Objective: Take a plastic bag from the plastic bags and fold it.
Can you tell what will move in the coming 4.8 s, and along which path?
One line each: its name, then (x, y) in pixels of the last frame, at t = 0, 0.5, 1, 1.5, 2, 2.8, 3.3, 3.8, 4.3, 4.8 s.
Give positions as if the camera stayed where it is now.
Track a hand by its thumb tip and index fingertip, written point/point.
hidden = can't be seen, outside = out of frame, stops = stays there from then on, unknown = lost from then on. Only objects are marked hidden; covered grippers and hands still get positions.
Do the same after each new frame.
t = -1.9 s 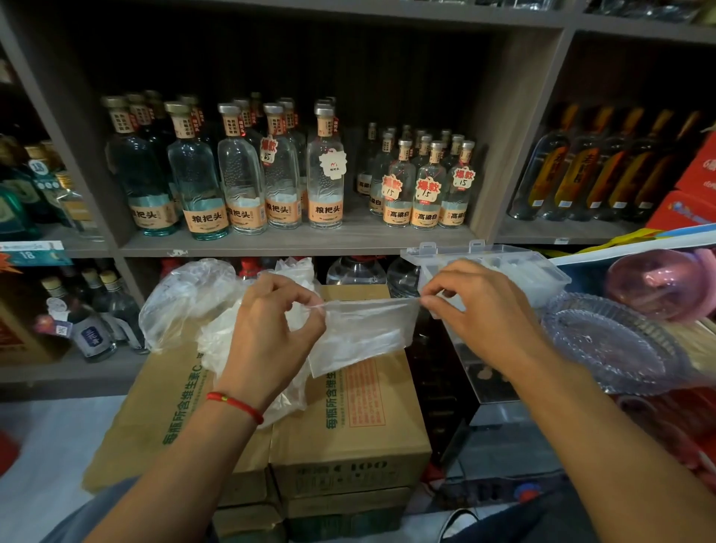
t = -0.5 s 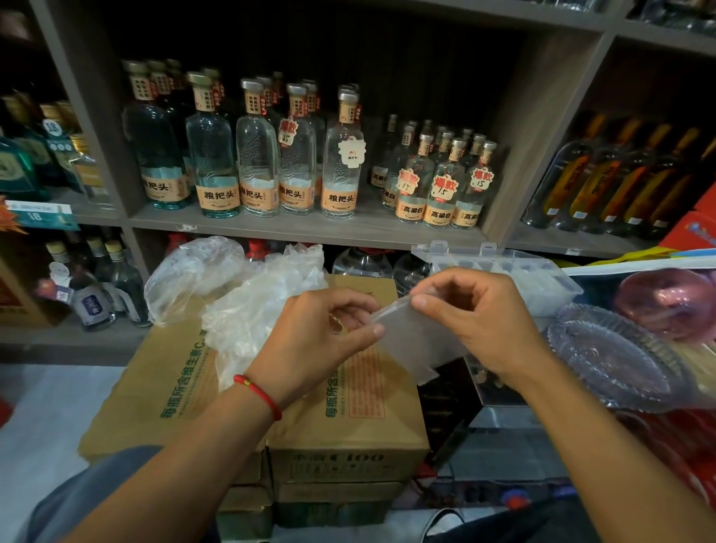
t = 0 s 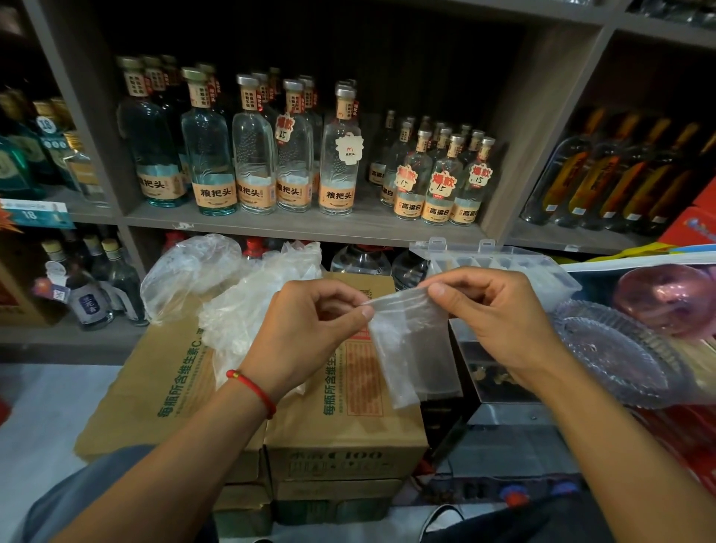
translucent plastic bag: (414, 347) (416, 339) (407, 328) (405, 323) (403, 321) (394, 325) (409, 311) (387, 308) (379, 294) (397, 299)
left hand: (369, 312)/(367, 308) (393, 324)/(396, 310) (374, 324)/(375, 330) (377, 323)/(378, 327) (375, 320)/(379, 327) (358, 303)/(380, 289) (382, 330)/(386, 313) (357, 273)/(357, 305) (348, 257)/(352, 287) (371, 265)/(380, 290)
right hand: (436, 290)/(423, 283) (397, 296)/(403, 297) (386, 325)/(390, 313) (383, 322)/(391, 313) (390, 319)/(391, 310) (387, 325)/(384, 282) (398, 308)/(407, 266) (384, 276)/(395, 266) (386, 260)/(387, 277) (387, 267)/(391, 275)

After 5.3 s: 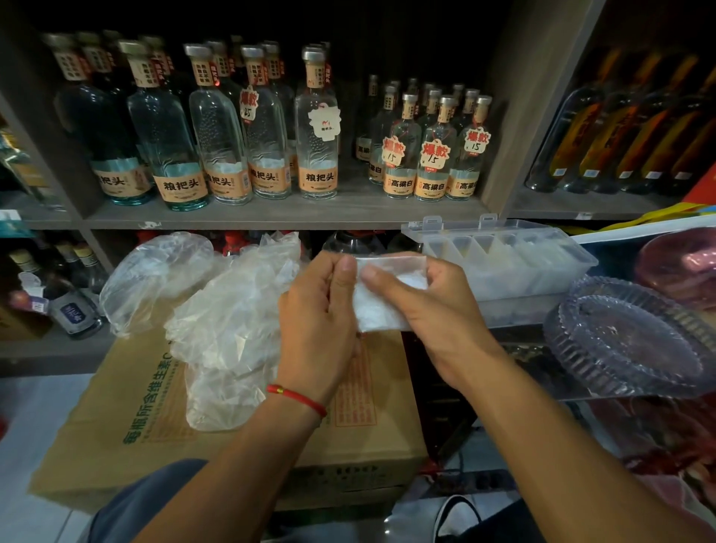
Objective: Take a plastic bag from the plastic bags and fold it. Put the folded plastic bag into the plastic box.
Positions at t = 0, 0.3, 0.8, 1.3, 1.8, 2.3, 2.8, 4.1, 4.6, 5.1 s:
translucent plastic bag: (387, 293) (398, 288) (399, 291) (407, 316) (412, 306) (403, 308) (395, 294) (476, 282) (520, 237) (502, 244)
left hand: (345, 254)/(353, 285) (362, 273)/(379, 297) (363, 281)/(375, 298) (394, 297)/(392, 323) (414, 293)/(428, 302) (415, 343)/(420, 352) (364, 275)/(383, 298) (444, 286)/(442, 303) (484, 224)/(481, 217) (487, 234)/(498, 230)
right hand: (367, 263)/(370, 263) (384, 264)/(393, 260) (412, 251)/(389, 256) (411, 276)/(392, 255) (407, 273)/(411, 249) (385, 296)/(388, 299) (384, 260)/(380, 284) (488, 287)/(488, 294) (532, 247)/(527, 256) (505, 249)/(506, 252)

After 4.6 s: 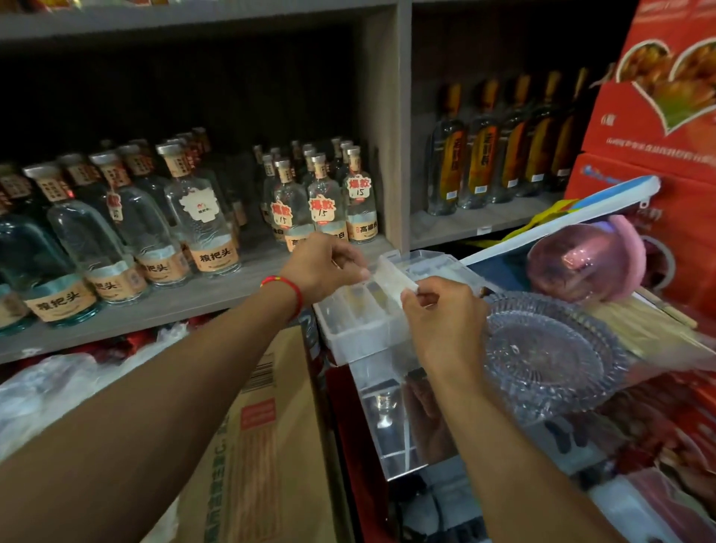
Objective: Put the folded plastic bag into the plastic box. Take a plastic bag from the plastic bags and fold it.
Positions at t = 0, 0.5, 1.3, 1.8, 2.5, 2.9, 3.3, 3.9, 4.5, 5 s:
translucent plastic bag: (394, 281) (384, 290) (378, 304) hidden hidden hidden hidden hidden hidden hidden
translucent plastic bag with handles: hidden hidden hidden (130, 407) (138, 396) (211, 431) (268, 408) (310, 406) (232, 408) (226, 386)
left hand: (366, 273)/(364, 266) (374, 280)/(385, 273) (299, 287)/(326, 271) (104, 452)/(100, 407) (97, 404)/(99, 379) (191, 388)/(197, 393) (200, 413)/(184, 355) (275, 393)/(277, 397) (201, 377)/(213, 408) (183, 373)/(203, 394)
right hand: (410, 288)/(409, 297) (389, 293)/(393, 295) (394, 298)/(385, 297) (147, 426)/(159, 361) (187, 335)/(205, 357) (239, 334)/(281, 378) (306, 327)/(307, 328) (310, 333)/(316, 342) (293, 395)/(277, 372) (289, 391)/(278, 376)

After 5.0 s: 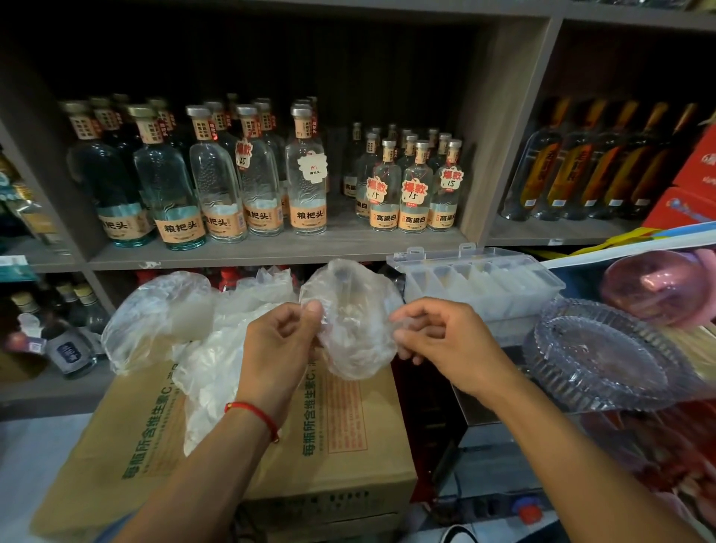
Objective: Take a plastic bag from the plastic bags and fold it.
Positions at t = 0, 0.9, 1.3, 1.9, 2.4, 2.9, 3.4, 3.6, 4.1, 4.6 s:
translucent plastic bag with handles: (351, 319) (370, 359) (361, 357) (390, 395) (370, 367) (380, 381) (380, 373) (383, 363) (364, 352) (363, 350)
left hand: (318, 302)/(326, 323) (349, 323)/(347, 315) (335, 313)/(334, 312) (351, 313)/(353, 311) (298, 307)/(302, 303) (318, 326)/(319, 314) (307, 333)/(310, 312) (304, 328)/(303, 315) (282, 299)/(286, 307) (283, 296)/(284, 303)
right hand: (396, 337)/(391, 321) (433, 290)/(417, 290) (407, 330)/(402, 317) (443, 324)/(435, 329) (466, 322)/(465, 315) (489, 335)/(488, 326) (513, 340)/(506, 334) (515, 330)/(510, 326) (505, 316)/(497, 310) (505, 298)/(501, 304)

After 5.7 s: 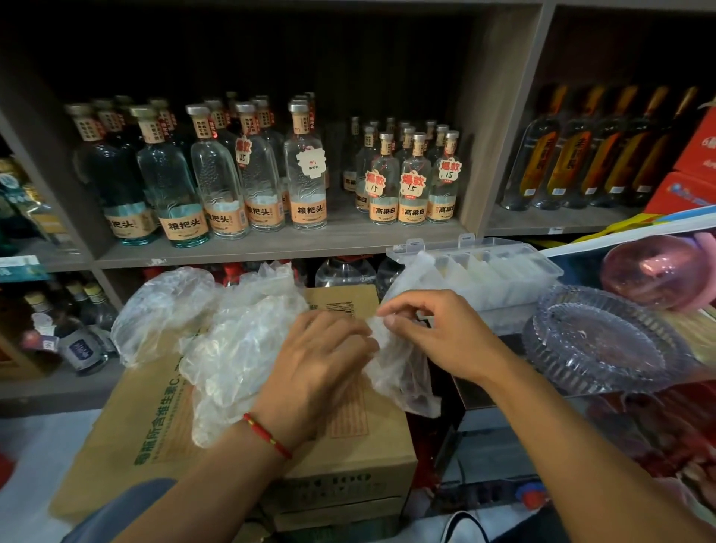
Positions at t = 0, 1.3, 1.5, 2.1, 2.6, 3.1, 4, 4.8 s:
translucent plastic bag with handles: (403, 353) (355, 355) (358, 357) (341, 341) (331, 320) (364, 252) (378, 308) (377, 322)
left hand: (368, 350)/(372, 340) (299, 301)/(305, 310) (288, 300)/(295, 303) (262, 271)/(270, 285) (322, 201)/(322, 215) (274, 230)/(300, 243) (322, 312)/(316, 277) (322, 312)/(315, 316)
right hand: (386, 318)/(376, 312) (486, 292)/(487, 290) (490, 293)/(489, 292) (489, 292)/(484, 293) (361, 267)/(353, 257) (425, 222)/(410, 244) (435, 293)/(429, 266) (429, 299)/(428, 300)

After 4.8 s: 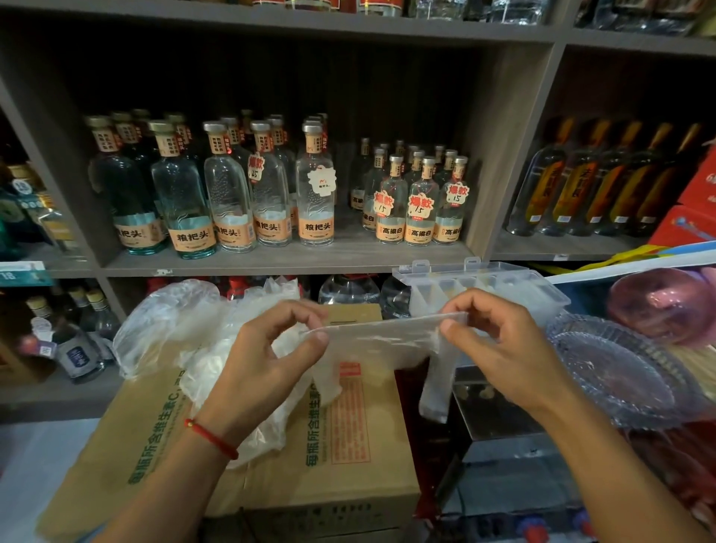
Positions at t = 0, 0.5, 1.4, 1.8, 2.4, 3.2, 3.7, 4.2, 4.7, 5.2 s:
translucent plastic bag with handles: (386, 347) (382, 385) (359, 386) (392, 430) (356, 348) (370, 360) (364, 360) (372, 383) (405, 396) (409, 391)
left hand: (331, 334)/(324, 338) (317, 322)/(316, 316) (297, 312)/(307, 338) (327, 334)/(348, 338) (312, 336)/(305, 304) (315, 344)/(321, 332) (317, 345)/(318, 336) (342, 363)/(342, 363) (353, 376)/(359, 369) (361, 360)/(362, 360)
right hand: (439, 325)/(439, 326) (429, 305)/(415, 320) (420, 304)/(427, 346) (411, 313)/(422, 350) (401, 344)/(414, 320) (412, 331)/(411, 313) (410, 346)/(408, 332) (363, 370)/(362, 335) (390, 350)/(388, 336) (407, 328)/(399, 320)

